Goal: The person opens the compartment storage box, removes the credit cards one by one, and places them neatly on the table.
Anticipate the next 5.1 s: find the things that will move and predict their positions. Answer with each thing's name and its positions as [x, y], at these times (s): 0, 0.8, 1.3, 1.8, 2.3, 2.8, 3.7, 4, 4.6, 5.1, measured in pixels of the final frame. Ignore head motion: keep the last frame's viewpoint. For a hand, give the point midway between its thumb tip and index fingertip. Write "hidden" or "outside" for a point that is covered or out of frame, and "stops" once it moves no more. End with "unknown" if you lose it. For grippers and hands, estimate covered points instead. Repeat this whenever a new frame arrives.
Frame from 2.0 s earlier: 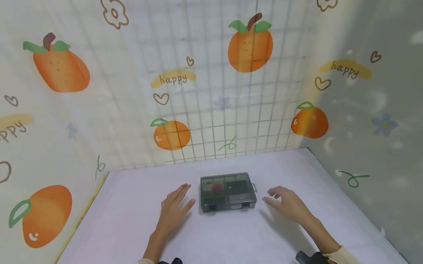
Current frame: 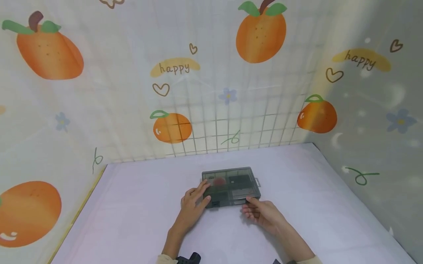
right hand: [243, 202] [248, 210] [223, 210] [214, 206] [212, 212] [239, 206] [255, 191] [256, 184] [256, 168] [255, 158]

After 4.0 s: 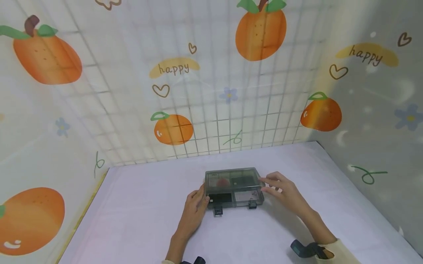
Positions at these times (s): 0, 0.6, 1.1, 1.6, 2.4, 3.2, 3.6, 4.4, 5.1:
right hand: [260, 185] [259, 168] [258, 159] [255, 149] [252, 148] [251, 154] [251, 157] [251, 161] [253, 164]

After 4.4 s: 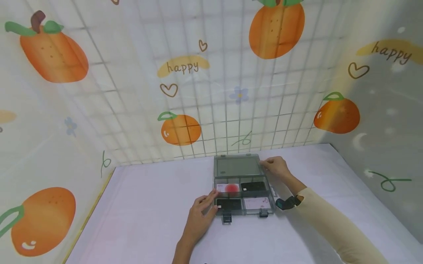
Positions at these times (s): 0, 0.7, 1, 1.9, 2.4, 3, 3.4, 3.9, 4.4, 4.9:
right hand: [260, 163] [264, 167] [257, 178] [242, 198] [241, 201] [242, 198] [242, 196] [243, 195] [243, 193] [239, 192]

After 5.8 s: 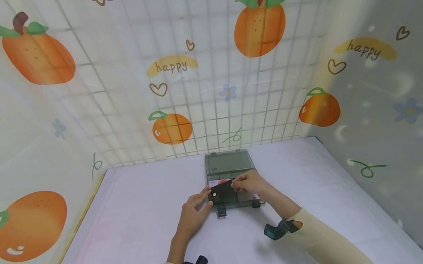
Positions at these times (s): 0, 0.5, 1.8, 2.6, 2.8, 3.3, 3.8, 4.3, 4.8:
black credit card: [223, 191] [227, 185] [229, 198] [228, 209] [227, 212] [228, 220] [227, 228] stops
right hand: [231, 184] [236, 179] [239, 194] [238, 202] [237, 206] [237, 213] [236, 221] [239, 225] [240, 227]

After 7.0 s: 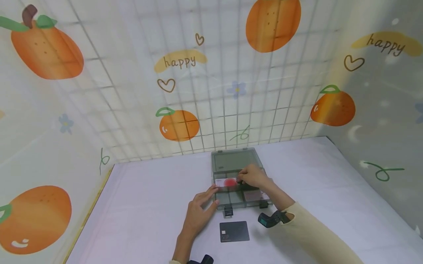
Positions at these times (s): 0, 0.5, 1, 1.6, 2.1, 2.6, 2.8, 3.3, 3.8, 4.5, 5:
white card with red circles: [227, 183] [226, 182] [226, 183] [226, 182] [226, 181] [224, 180] [224, 180] [228, 174] [237, 171] [247, 174] [253, 182]
right hand: [237, 177] [236, 178] [236, 178] [237, 172] [236, 171] [231, 174] [231, 174] [237, 170] [247, 167] [257, 169] [263, 177]

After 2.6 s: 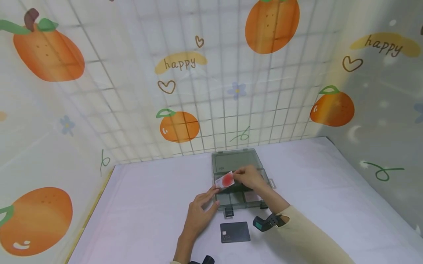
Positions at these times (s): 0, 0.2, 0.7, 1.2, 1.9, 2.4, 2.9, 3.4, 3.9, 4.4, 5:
white card with red circles: [225, 181] [225, 180] [228, 175] [237, 172] [248, 175] [253, 183] [259, 195] [263, 206] [266, 218] [266, 227] [265, 229]
right hand: [232, 175] [232, 175] [237, 171] [247, 168] [258, 170] [263, 178] [269, 189] [274, 201] [276, 212] [276, 221] [275, 225]

